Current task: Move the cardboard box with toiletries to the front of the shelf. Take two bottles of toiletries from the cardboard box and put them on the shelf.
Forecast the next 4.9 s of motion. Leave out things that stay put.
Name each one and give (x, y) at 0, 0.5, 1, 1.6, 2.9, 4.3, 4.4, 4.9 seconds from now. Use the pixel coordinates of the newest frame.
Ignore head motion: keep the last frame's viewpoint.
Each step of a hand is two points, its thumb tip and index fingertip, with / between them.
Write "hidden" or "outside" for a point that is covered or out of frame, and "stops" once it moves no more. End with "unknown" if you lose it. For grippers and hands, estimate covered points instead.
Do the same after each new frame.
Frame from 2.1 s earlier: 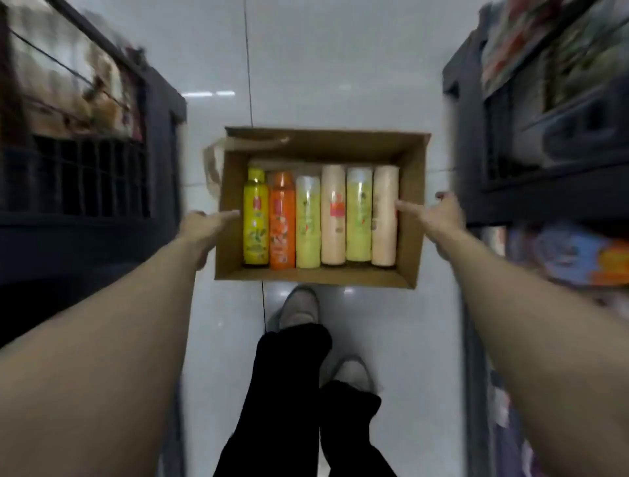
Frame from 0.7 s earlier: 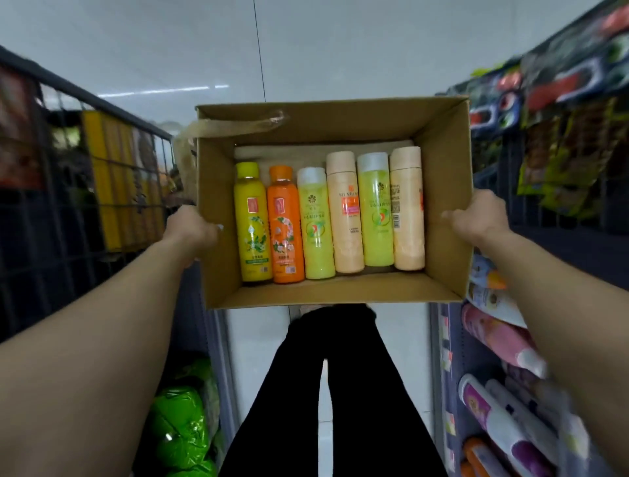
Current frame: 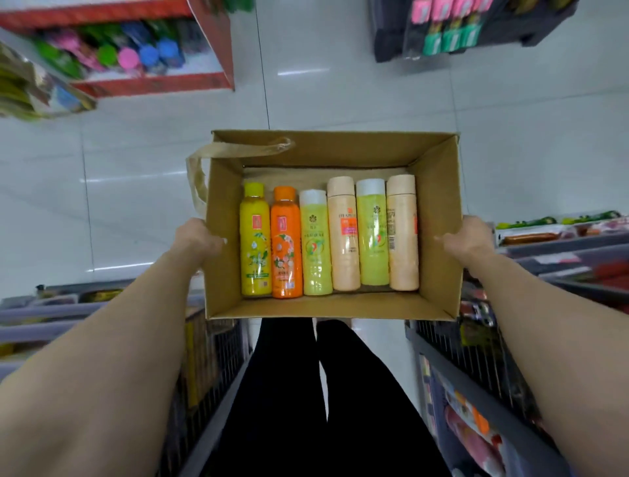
open cardboard box: (332, 226) (312, 43) outside outside (341, 19) (344, 7) stops
light green bottle with white cap: (372, 233) (372, 233) (372, 233) (372, 233) (372, 233) (340, 74) (339, 65) outside
peach bottle with orange label: (402, 233) (402, 233) (402, 233) (402, 233) (402, 233) (345, 84) (344, 79) (353, 15)
left hand: (224, 239)/(210, 239) (210, 52)/(202, 57) outside outside (319, 6)/outside (343, 76)/(341, 73) (342, 68)/(342, 65) outside/(351, 1)
right hand: (438, 233)/(455, 232) (411, 86)/(424, 91) (400, 7)/(408, 17) (364, 31)/(367, 39) (356, 77)/(367, 82) (335, 79)/(343, 83) (333, 71)/(344, 81) (340, 2)/(355, 18)

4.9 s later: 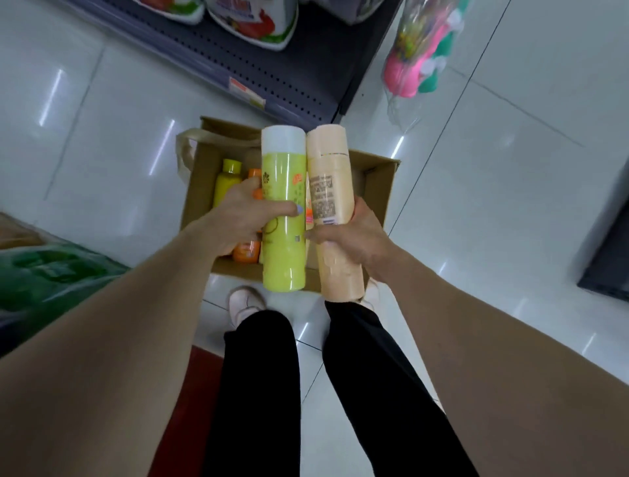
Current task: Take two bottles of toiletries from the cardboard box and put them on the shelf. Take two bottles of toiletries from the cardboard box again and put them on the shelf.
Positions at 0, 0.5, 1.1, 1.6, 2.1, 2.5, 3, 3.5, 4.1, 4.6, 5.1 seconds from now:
light green bottle with white cap: (284, 208) (266, 204) hidden hidden hidden hidden hidden hidden hidden hidden hidden
peach bottle with orange label: (334, 213) (383, 201) hidden hidden hidden hidden hidden hidden hidden hidden hidden
left hand: (303, 210)/(287, 186) (322, 217)/(281, 135) unknown
right hand: (305, 232)/(328, 203) (381, 266)/(382, 191) unknown

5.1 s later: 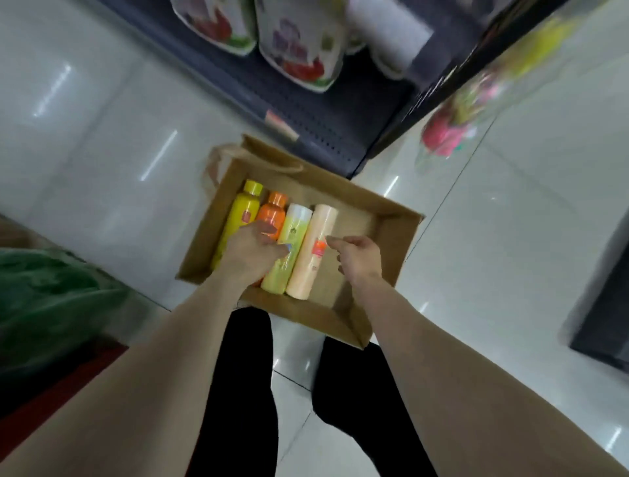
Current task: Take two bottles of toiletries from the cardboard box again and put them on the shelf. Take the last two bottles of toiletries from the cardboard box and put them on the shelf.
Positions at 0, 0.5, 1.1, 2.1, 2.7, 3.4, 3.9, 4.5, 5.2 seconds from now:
light green bottle with white cap: (286, 250) (293, 247) (304, 253) hidden hidden hidden hidden hidden hidden
peach bottle with orange label: (312, 252) (315, 252) (326, 259) hidden hidden hidden hidden hidden hidden
left hand: (293, 249)/(282, 235) (298, 242)/(286, 237) (310, 257)/(295, 246) unknown
right hand: (324, 238)/(339, 239) (304, 254)/(315, 251) (313, 261)/(330, 255) unknown

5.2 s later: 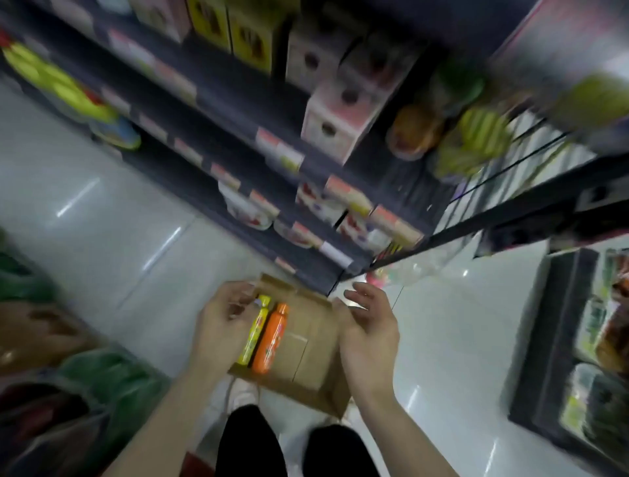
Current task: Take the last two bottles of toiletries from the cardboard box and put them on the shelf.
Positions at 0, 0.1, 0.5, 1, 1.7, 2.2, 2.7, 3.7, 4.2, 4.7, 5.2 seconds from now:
yellow bottle with yellow cap: (254, 331) (254, 331) (254, 331) (259, 319) (267, 329) (267, 404) hidden hidden hidden hidden hidden
orange bottle with orange cap: (270, 338) (270, 338) (270, 338) (273, 334) (296, 338) (322, 348) (400, 322) hidden hidden hidden hidden
left hand: (256, 308)/(259, 293) (259, 335)/(258, 322) (262, 326)/(254, 319) (261, 333)/(245, 322) (278, 339)/(269, 329) (288, 356)/(269, 334) unknown
right hand: (335, 303)/(344, 285) (313, 321)/(320, 309) (276, 333)/(287, 330) (265, 335)/(277, 327) (289, 338)/(301, 330) (309, 354)/(327, 322) (354, 334)/(397, 219) unknown

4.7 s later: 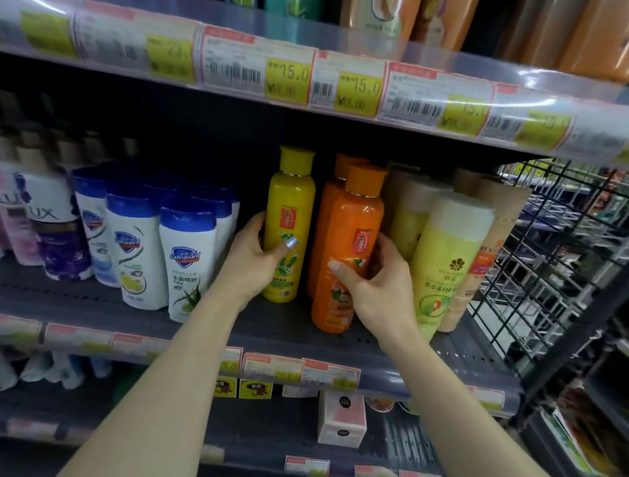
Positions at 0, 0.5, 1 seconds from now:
yellow bottle with yellow cap: (288, 226) (287, 222) (298, 218)
orange bottle with orange cap: (347, 250) (349, 248) (359, 240)
left hand: (297, 238)/(286, 208) (297, 236)/(277, 201) (283, 254)/(271, 227)
right hand: (329, 258)/(357, 225) (328, 261)/(361, 229) (363, 291)/(387, 253)

